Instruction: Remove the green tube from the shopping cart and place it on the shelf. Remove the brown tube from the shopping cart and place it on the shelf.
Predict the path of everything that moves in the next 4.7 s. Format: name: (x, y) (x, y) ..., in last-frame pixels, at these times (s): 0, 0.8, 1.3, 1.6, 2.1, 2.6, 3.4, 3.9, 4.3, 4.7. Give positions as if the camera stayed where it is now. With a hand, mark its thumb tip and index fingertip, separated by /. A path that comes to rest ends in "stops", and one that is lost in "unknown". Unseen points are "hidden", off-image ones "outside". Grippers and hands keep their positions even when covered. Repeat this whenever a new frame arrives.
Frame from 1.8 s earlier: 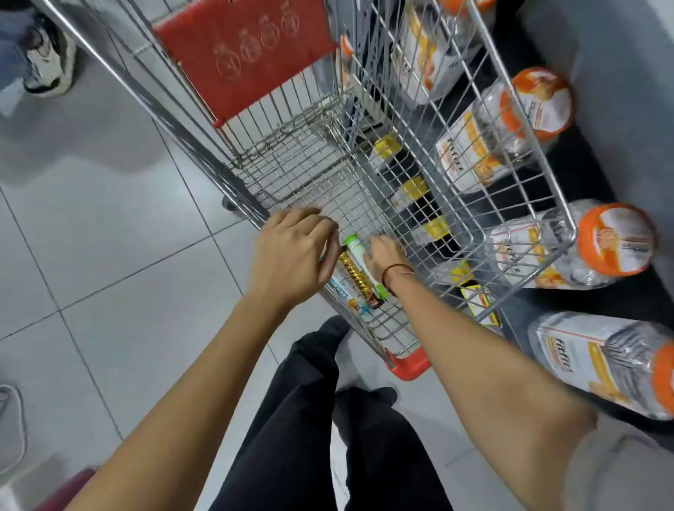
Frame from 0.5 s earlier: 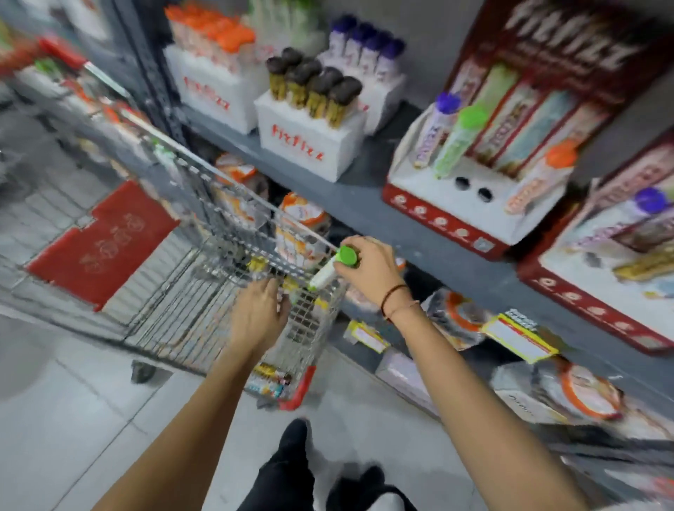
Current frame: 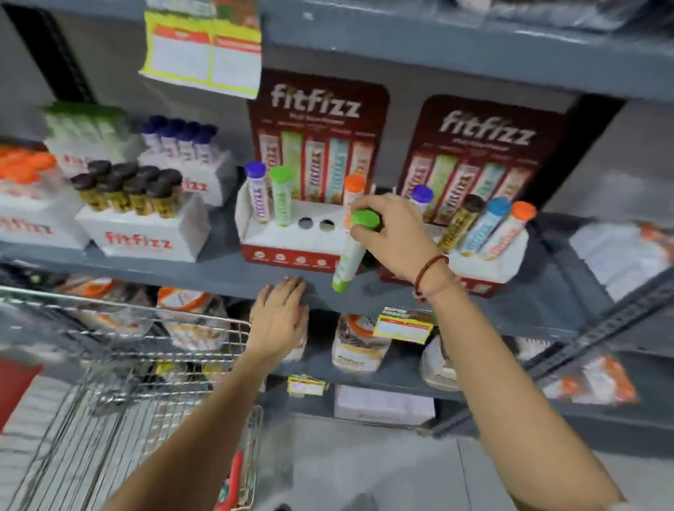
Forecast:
green-capped tube: (353, 251) (426, 240) (439, 225) (437, 214) (437, 213) (434, 220) (440, 209) stops
left hand: (304, 307)/(299, 286) (321, 309)/(315, 288) (347, 315)/(342, 290) (344, 315)/(342, 288) (341, 316)/(341, 288) (342, 316)/(342, 288) (187, 360)/(181, 340) (92, 484)/(79, 467) (97, 481)/(93, 473) (96, 479)/(96, 474)
right hand: (351, 228)/(350, 211) (433, 219)/(422, 199) (459, 208)/(436, 196) (458, 198)/(437, 181) (458, 195)/(438, 178) (452, 211)/(431, 190) (227, 318)/(217, 306) (170, 454)/(165, 450) (169, 480)/(172, 472) (169, 478)/(166, 472)

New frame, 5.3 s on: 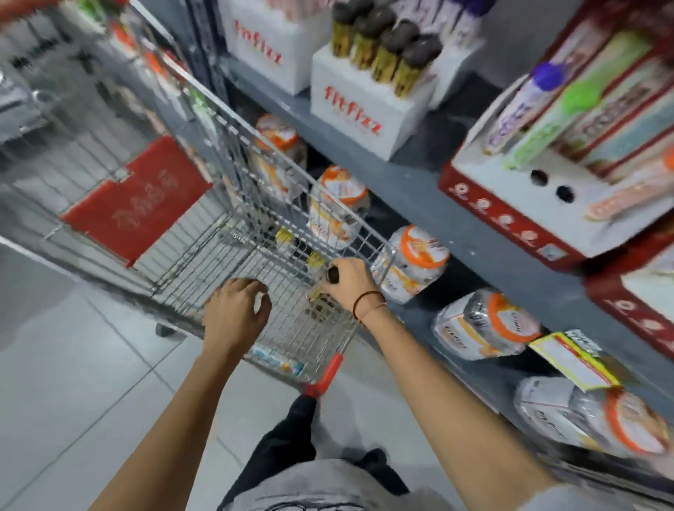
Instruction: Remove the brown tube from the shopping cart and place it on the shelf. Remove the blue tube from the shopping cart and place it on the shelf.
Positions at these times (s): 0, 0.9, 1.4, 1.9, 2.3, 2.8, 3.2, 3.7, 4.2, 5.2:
brown tube with dark cap: (323, 284) (632, 221) (607, 179) (588, 136) (581, 136) (559, 150) stops
left hand: (263, 297)/(265, 292) (473, 272)/(484, 234) (462, 266)/(484, 228) (462, 265)/(483, 228) (462, 266)/(483, 229) (465, 265)/(484, 227) (466, 266)/(485, 227) (361, 242)/(367, 213) (233, 281)/(230, 263) (217, 292)/(217, 283)
right hand: (325, 281)/(332, 281) outside (659, 150)/outside (640, 102)/(656, 67) (630, 106)/(645, 67) (595, 139)/(600, 101) (589, 136)/(603, 100) (522, 171)/(522, 151) (289, 283)/(286, 280) (250, 351)/(252, 339)

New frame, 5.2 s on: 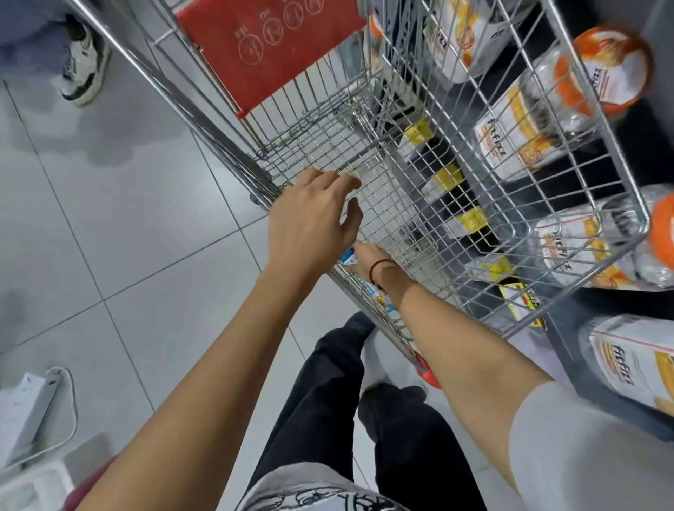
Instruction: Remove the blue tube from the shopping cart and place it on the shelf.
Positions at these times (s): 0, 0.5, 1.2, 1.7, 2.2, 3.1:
blue-capped tube: (369, 282) (394, 270) outside hidden hidden hidden
left hand: (354, 196)/(354, 182) (352, 202)/(353, 197) (552, 229)/(588, 185) outside outside outside
right hand: (347, 266)/(352, 252) (391, 263)/(396, 246) outside unknown

